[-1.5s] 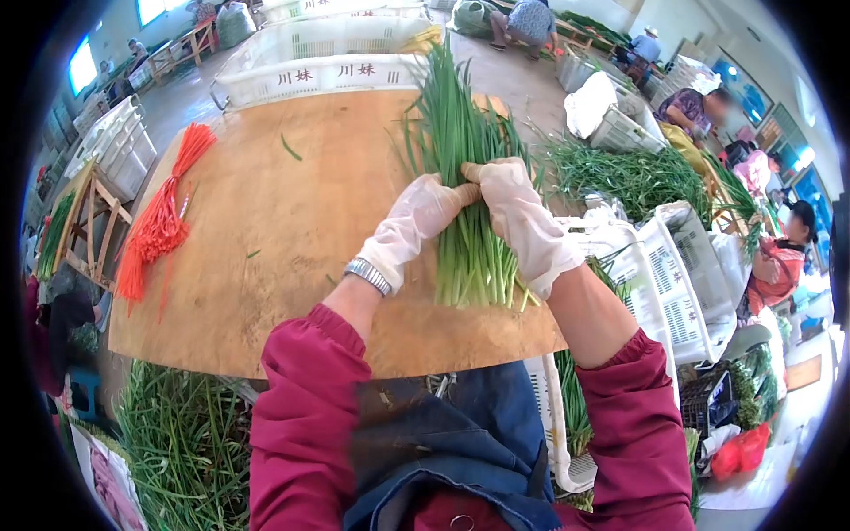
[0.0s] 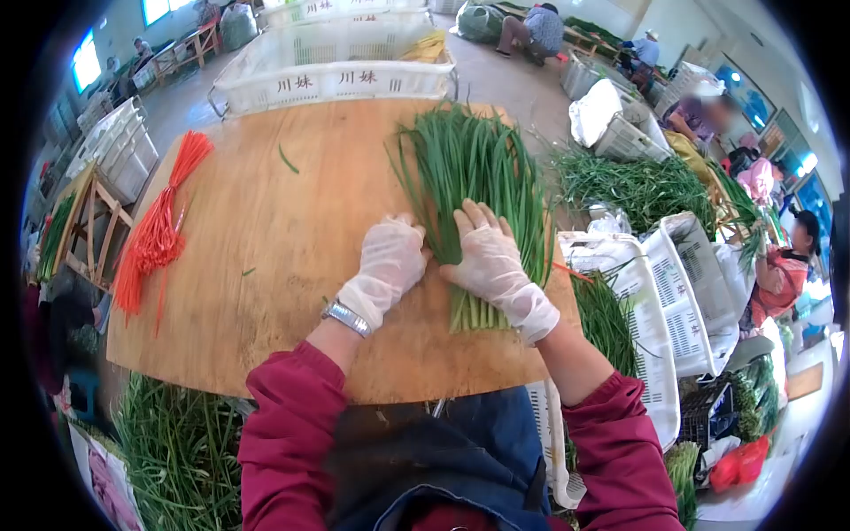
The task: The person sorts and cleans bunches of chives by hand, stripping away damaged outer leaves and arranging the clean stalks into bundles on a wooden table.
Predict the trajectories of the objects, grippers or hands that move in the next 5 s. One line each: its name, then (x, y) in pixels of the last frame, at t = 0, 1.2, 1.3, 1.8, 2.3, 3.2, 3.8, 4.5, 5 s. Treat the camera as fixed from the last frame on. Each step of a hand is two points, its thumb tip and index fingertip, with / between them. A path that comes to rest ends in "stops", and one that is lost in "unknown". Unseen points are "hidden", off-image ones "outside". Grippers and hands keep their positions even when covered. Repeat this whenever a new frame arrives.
bunch of long leafy chives: hidden hidden hidden hidden hidden (583, 420) (581, 416) (579, 412) (596, 407)
left hand: (420, 248)/(414, 239) (532, 392)/(545, 381) (544, 421)/(552, 415) (555, 415)/(560, 413) (554, 414)/(561, 410) (551, 411)/(559, 407) (553, 410)/(560, 406) (550, 410)/(558, 406) (574, 417)/(572, 418)
right hand: (446, 269)/(463, 210) (700, 324)/(696, 314) (684, 369)/(680, 365) (593, 441)/(599, 442) (603, 438)/(610, 439) (569, 449)/(587, 449) (550, 454)/(577, 451) (560, 455)/(570, 454) (596, 436)/(593, 435)

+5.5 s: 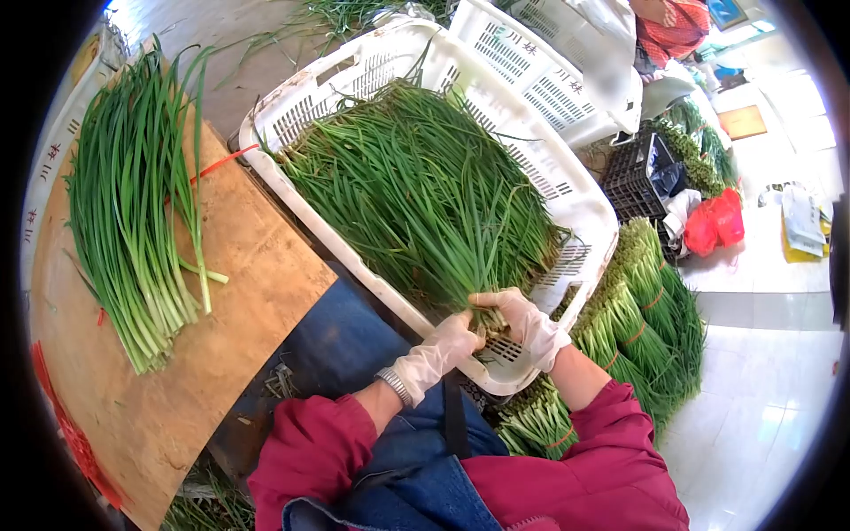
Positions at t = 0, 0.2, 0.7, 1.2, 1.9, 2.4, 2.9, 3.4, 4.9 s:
bunch of long leafy chives: (465, 255) (466, 253) (642, 161) hidden (149, 524) (168, 518) (172, 519) hidden hidden
left hand: (482, 342)/(482, 322) (487, 351)/(496, 323) (505, 410)/(513, 388) outside outside outside/(183, 521) outside/(189, 523) unknown
right hand: (474, 296)/(474, 303) (489, 298)/(490, 298) (702, 300)/(688, 241) unknown

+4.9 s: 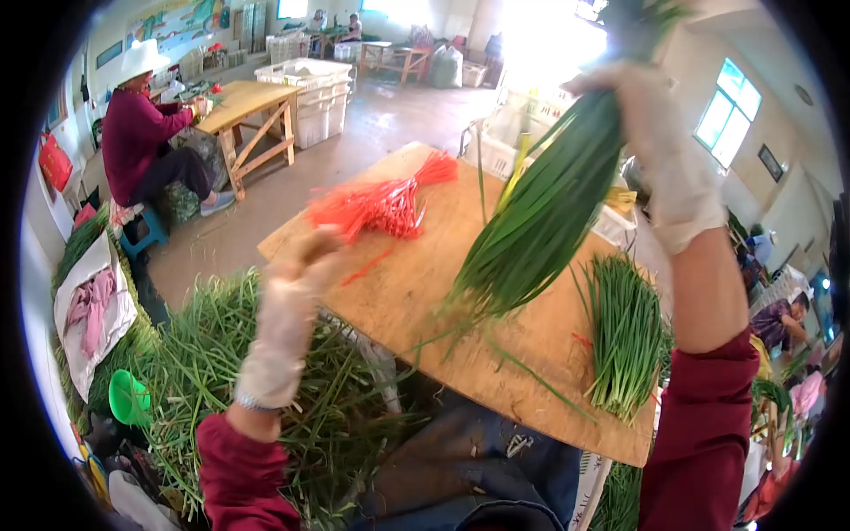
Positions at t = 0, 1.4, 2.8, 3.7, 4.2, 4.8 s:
bunch of long leafy chives: (551, 192) (500, 228) (542, 248) (531, 268) (535, 274) (544, 270)
left hand: (337, 255)/(339, 233) (450, 391)/(449, 358) (425, 350)/(423, 322) (401, 353)/(379, 316) (341, 376)/(340, 370) (466, 353)/(454, 335)
right hand: (588, 71)/(580, 78) (523, 119)/(525, 127) (606, 128)/(602, 134) (606, 161)/(603, 165) (611, 167)/(608, 175) (615, 177)/(610, 182)

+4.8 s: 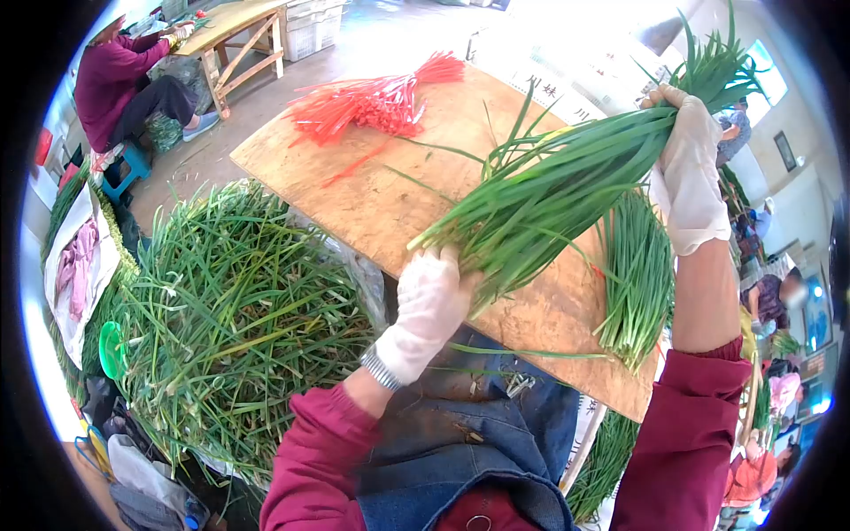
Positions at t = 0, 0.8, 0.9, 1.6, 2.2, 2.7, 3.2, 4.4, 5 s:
bunch of long leafy chives: (571, 179) (567, 198) (564, 198) (582, 186) (574, 204) (575, 274) (588, 290) (576, 284) (580, 285)
yellowed chive leaves: hidden (289, 301) (218, 347) hidden hidden hidden hidden hidden hidden
left hand: (469, 272)/(456, 249) (213, 363)/(222, 363) (167, 381)/(156, 372) (454, 255)/(435, 224) (456, 229)/(456, 226) (286, 330)/(285, 324) (431, 329)/(427, 313) (486, 397)/(468, 365) (497, 367)/(497, 356)
right hand: (664, 87)/(659, 91) (668, 100)/(661, 105) (667, 101)/(660, 107) (703, 109)/(694, 108) (722, 114)/(711, 108) (731, 190)/(727, 188) (722, 212)/(717, 207) (709, 213)/(703, 209) (706, 204)/(699, 204)

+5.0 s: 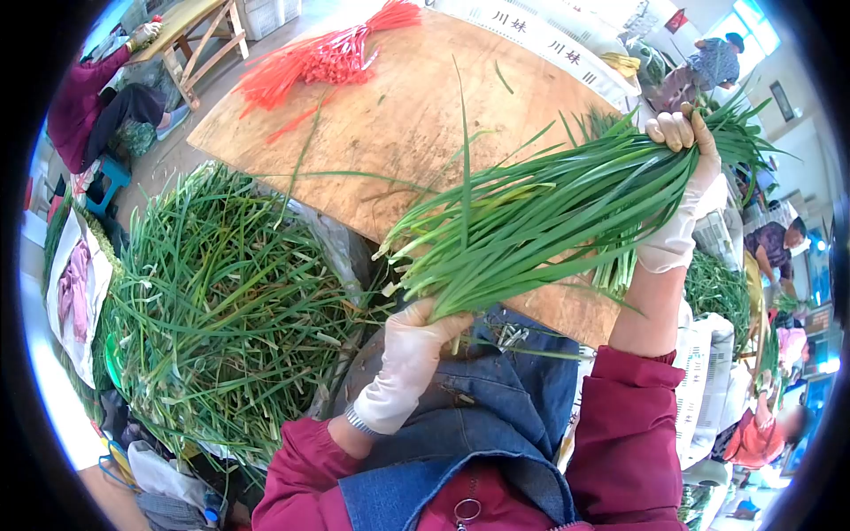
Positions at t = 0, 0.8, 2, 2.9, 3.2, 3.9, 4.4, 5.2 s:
bunch of long leafy chives: (551, 212) (541, 199) (534, 202) (521, 201) (521, 202) (520, 212) (513, 214) (504, 213)
left hand: (466, 317)/(467, 303) (242, 340)/(237, 342) (471, 320)/(472, 312) (442, 282)/(441, 275) (245, 332)/(241, 331) (399, 313)/(407, 303) (373, 323)/(383, 303) (347, 304)/(354, 308)
right hand: (698, 115)/(690, 114) (663, 123)/(663, 129) (653, 142)/(649, 148) (646, 141)/(644, 148) (643, 141)/(641, 146) (644, 140)/(643, 145) (635, 138)/(636, 144) (633, 132)/(632, 140)

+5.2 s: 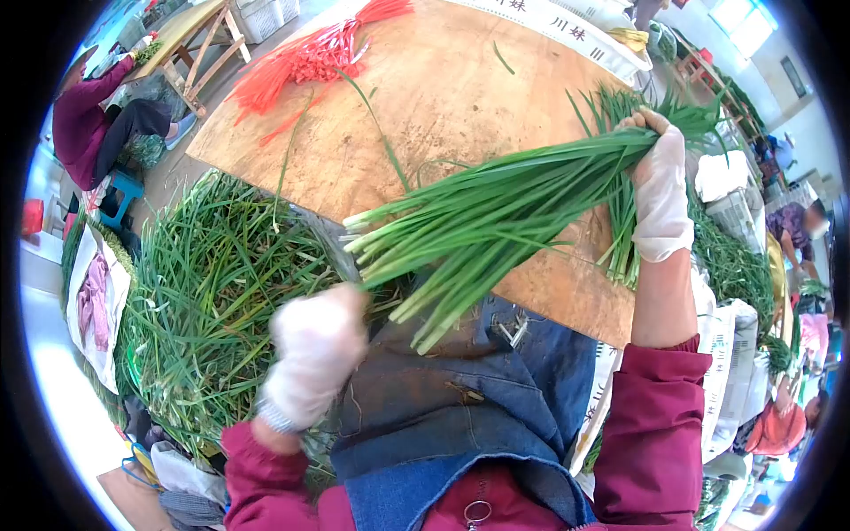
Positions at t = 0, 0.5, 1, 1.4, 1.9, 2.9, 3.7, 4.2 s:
bunch of long leafy chives: (507, 202) (491, 201) (492, 201) (485, 202) (473, 210) (458, 168) (458, 183) (458, 190)
left hand: (339, 307)/(346, 311) (350, 324)/(369, 290) (419, 298)/(432, 292) (436, 275)/(452, 273) (223, 345)/(236, 349) (393, 296)/(401, 272) (363, 370)/(371, 359) (320, 364)/(314, 347)
right hand: (642, 107)/(642, 115) (631, 96)/(630, 101) (629, 94)/(630, 101) (621, 91)/(616, 90) (608, 102)/(607, 104) (561, 105)/(564, 99) (557, 98)/(562, 104) (583, 95)/(575, 98)

